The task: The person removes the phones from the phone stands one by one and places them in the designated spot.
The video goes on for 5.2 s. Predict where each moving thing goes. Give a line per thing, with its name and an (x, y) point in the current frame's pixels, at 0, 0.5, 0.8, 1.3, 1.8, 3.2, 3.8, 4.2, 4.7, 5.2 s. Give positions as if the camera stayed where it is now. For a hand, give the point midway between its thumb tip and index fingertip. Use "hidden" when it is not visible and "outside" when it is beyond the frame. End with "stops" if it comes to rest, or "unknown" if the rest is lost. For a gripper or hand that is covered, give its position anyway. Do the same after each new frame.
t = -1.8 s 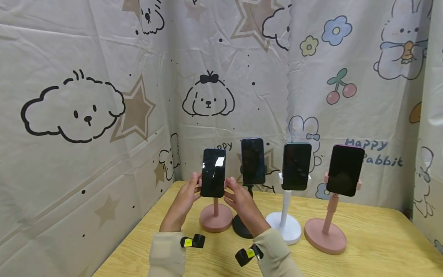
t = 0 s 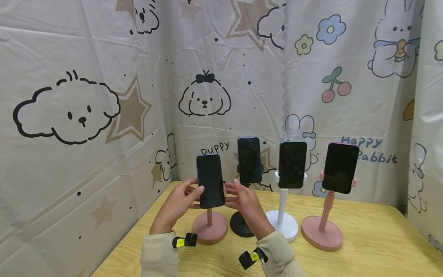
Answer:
black-screen phone with blue edge: (210, 181) (214, 187) (218, 191) (226, 199) (237, 204) (265, 210) (269, 211) stops
pink phone stand: (210, 218) (212, 225) (215, 230) (220, 239) (231, 246) (259, 252) (264, 253) stops
left hand: (199, 182) (203, 187) (208, 192) (217, 202) (226, 207) (251, 209) stops
right hand: (225, 180) (225, 186) (225, 193) (232, 201) (242, 209) (269, 219) (274, 222) stops

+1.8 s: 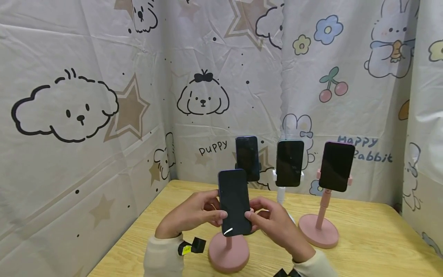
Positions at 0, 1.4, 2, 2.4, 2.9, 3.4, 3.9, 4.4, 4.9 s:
black-screen phone with blue edge: (235, 202) (262, 208) (266, 209) stops
pink phone stand: (229, 243) (257, 249) (261, 250) stops
left hand: (224, 205) (249, 207) (252, 208) (251, 208) (251, 208) (251, 208) (252, 207) (251, 210) (247, 215)
right hand: (239, 207) (266, 216) (271, 219) (271, 220) (272, 220) (271, 219) (267, 201) (265, 196) (265, 196)

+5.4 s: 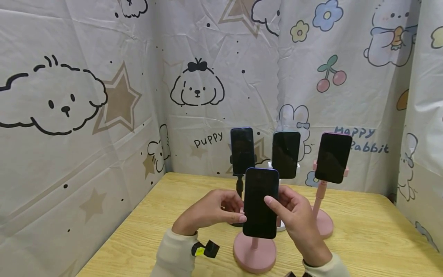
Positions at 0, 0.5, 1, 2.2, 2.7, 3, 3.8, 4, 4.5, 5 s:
black-screen phone with blue edge: (261, 202) (263, 202) (264, 203) (266, 204) (267, 205) (269, 205) (263, 206) (261, 205) (259, 204) (273, 201)
right hand: (260, 190) (262, 190) (263, 188) (266, 191) (267, 191) (269, 191) (264, 192) (262, 191) (261, 190) (273, 189)

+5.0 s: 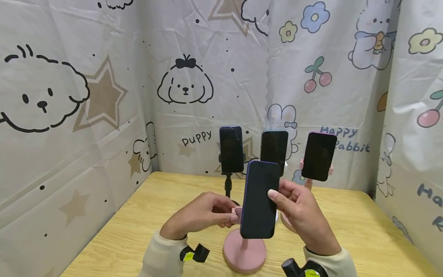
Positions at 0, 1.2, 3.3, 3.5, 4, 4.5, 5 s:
black-screen phone with blue edge: (260, 199) (339, 201) hidden hidden (354, 248) stops
right hand: (261, 187) (329, 189) unknown

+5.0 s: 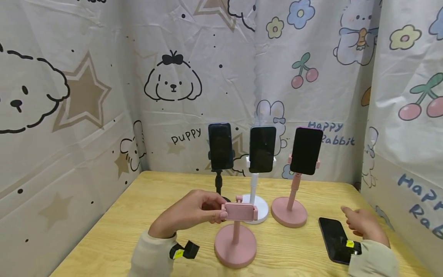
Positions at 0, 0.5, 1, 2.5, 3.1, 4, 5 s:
pink phone stand: (236, 232) (236, 232) (236, 232) (235, 232) (234, 233) (217, 235) (179, 218)
left hand: (223, 210) (223, 206) (223, 203) (224, 206) (219, 207) (193, 206) (153, 191)
right hand: (334, 211) (321, 185) (283, 185) (245, 208) (242, 209) (262, 200) (264, 201)

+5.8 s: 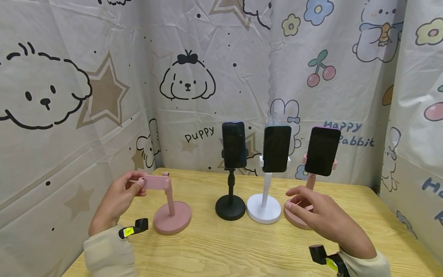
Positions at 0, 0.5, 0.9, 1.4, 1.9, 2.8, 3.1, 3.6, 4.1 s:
left hand: (144, 177) (139, 176) (140, 175) (137, 153) (200, 157) (215, 156) stops
right hand: (278, 198) (278, 199) (277, 199) (275, 192) (256, 179) (238, 167) stops

